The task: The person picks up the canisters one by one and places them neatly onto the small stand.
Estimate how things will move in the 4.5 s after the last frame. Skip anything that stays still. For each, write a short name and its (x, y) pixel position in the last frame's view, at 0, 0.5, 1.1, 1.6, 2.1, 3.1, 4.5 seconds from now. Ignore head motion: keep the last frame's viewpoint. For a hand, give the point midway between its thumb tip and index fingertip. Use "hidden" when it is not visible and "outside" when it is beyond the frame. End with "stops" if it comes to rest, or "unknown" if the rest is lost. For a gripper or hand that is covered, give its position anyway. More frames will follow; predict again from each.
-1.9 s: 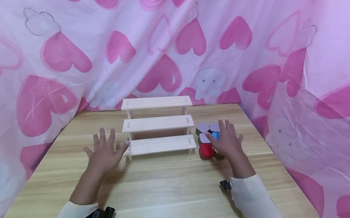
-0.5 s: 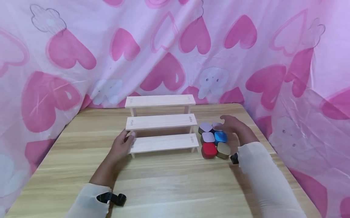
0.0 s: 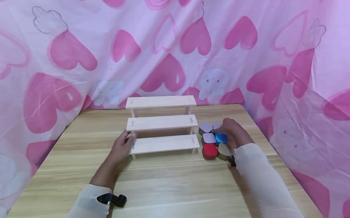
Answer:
silver square tin: (217, 128) (217, 128) (216, 127) (216, 127) (217, 126) (221, 119) (179, 96)
right hand: (219, 131) (218, 131) (218, 132) (218, 131) (220, 130) (223, 118) (179, 94)

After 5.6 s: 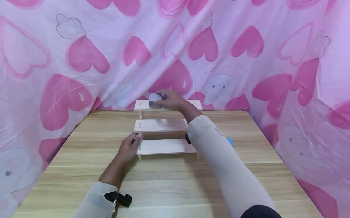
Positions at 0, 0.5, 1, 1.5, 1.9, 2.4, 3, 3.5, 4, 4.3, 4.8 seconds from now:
right hand: (155, 98) (153, 97) (154, 96) (161, 90) (167, 92) (177, 94) (191, 99) (205, 101) (214, 105) (216, 111) (214, 124)

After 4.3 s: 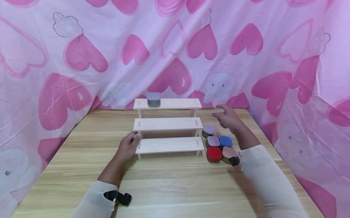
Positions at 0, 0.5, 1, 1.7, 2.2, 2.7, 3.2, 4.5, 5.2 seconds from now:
silver square tin: (208, 131) (208, 131) (208, 131) (207, 130) (208, 130) (209, 128) (212, 122) (210, 109) (198, 101)
right hand: (215, 110) (214, 123) (212, 129) (210, 131) (210, 133) (210, 129) (214, 123) (212, 108) (199, 102)

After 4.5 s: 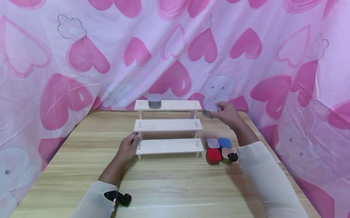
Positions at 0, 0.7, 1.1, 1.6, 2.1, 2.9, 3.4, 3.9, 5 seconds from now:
silver square tin: (211, 110) (198, 103) (191, 101) (183, 101) stops
right hand: (212, 110) (199, 103) (192, 99) (183, 100) (182, 101) (183, 98) (192, 98) (196, 104) (212, 140)

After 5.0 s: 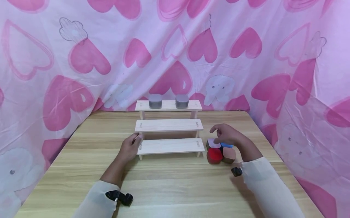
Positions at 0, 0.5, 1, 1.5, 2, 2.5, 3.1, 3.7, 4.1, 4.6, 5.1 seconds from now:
silver square tin: (213, 144) (213, 144) (213, 144) (213, 143) (212, 143) (211, 142) (212, 136) (216, 128) (216, 124) (204, 122) (189, 121)
right hand: (213, 139) (217, 144) (217, 145) (217, 146) (217, 146) (216, 144) (215, 137) (218, 129) (218, 124) (206, 121) (190, 120)

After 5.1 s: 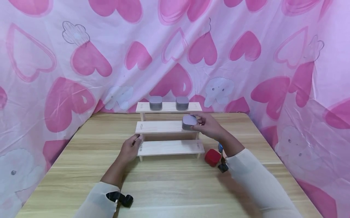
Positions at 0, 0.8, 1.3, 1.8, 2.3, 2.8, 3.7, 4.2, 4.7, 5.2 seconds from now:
silver square tin: (189, 122) (170, 121) (160, 122) (156, 123) stops
right hand: (190, 122) (170, 120) (160, 121) (156, 122) (155, 121) (156, 121) (171, 125) (188, 131) (207, 135) (222, 138)

